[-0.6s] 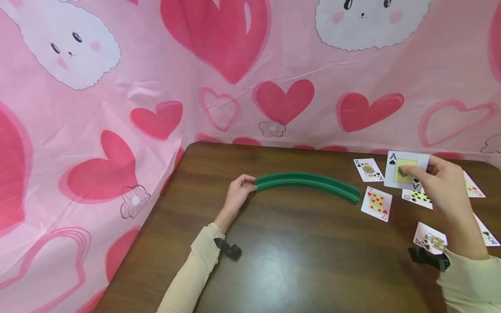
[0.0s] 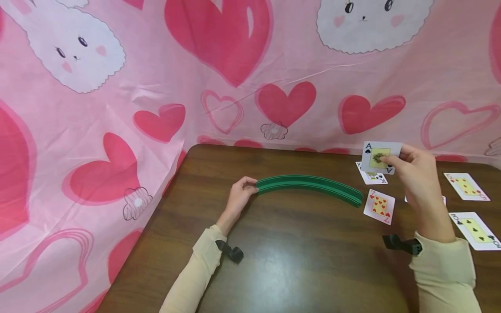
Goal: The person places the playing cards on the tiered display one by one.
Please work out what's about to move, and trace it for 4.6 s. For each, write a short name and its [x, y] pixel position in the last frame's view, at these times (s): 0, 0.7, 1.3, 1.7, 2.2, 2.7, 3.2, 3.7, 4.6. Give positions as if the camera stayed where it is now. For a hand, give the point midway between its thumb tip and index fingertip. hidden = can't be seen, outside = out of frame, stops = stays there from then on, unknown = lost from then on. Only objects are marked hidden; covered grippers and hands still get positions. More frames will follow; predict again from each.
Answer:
ace of spades card: [380, 158] [347, 152] [328, 146] [304, 152] [287, 159] [278, 164] [273, 169] [271, 171] [269, 173]
right hand: [386, 151] [353, 143] [334, 137] [310, 144] [293, 154] [284, 161] [279, 166] [277, 168] [274, 170]

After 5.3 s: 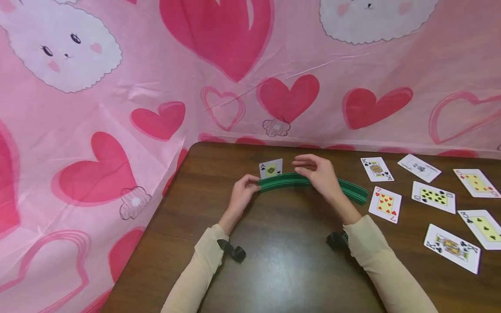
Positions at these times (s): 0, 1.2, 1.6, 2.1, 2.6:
right hand: [296, 163] [431, 175] [441, 180] [439, 184] [436, 190]

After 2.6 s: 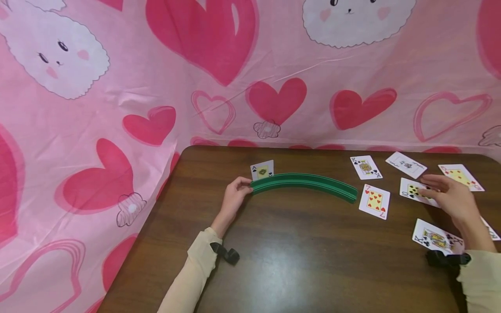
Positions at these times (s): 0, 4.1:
ten of spades card: [420, 192] [430, 195]
right hand: [422, 186] [441, 189]

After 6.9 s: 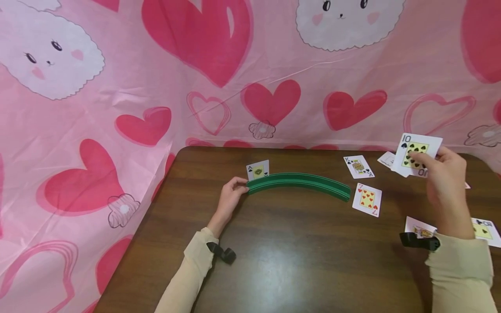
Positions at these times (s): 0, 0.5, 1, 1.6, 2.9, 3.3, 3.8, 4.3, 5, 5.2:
ten of spades card: hidden hidden hidden [348, 149] [299, 159] [282, 165] [275, 168] [271, 169] [266, 172] [264, 174]

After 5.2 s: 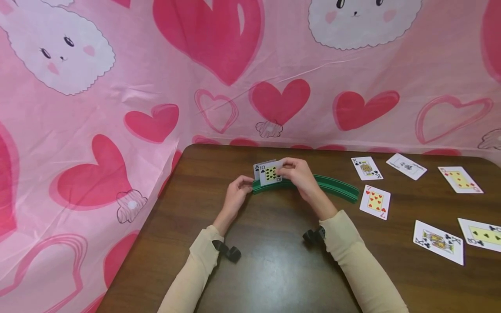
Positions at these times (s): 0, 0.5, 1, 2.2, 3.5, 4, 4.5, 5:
ten of spades card: [271, 173] [267, 176] stops
right hand: [276, 169] [272, 173] [270, 175] [268, 179] [288, 172] [331, 168] [372, 162] [376, 163]

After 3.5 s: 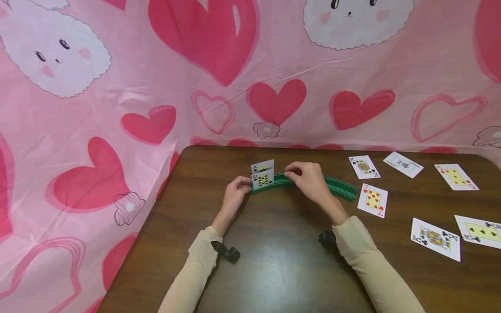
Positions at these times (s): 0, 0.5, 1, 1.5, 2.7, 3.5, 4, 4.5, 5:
king of spades card: [364, 167] [364, 167] [364, 167] [364, 167] [372, 173] [384, 162] [379, 160] [366, 159] [356, 158]
right hand: [286, 172] [328, 167] [369, 161] [373, 162] [380, 177] [388, 161] [382, 157] [370, 157] [360, 154]

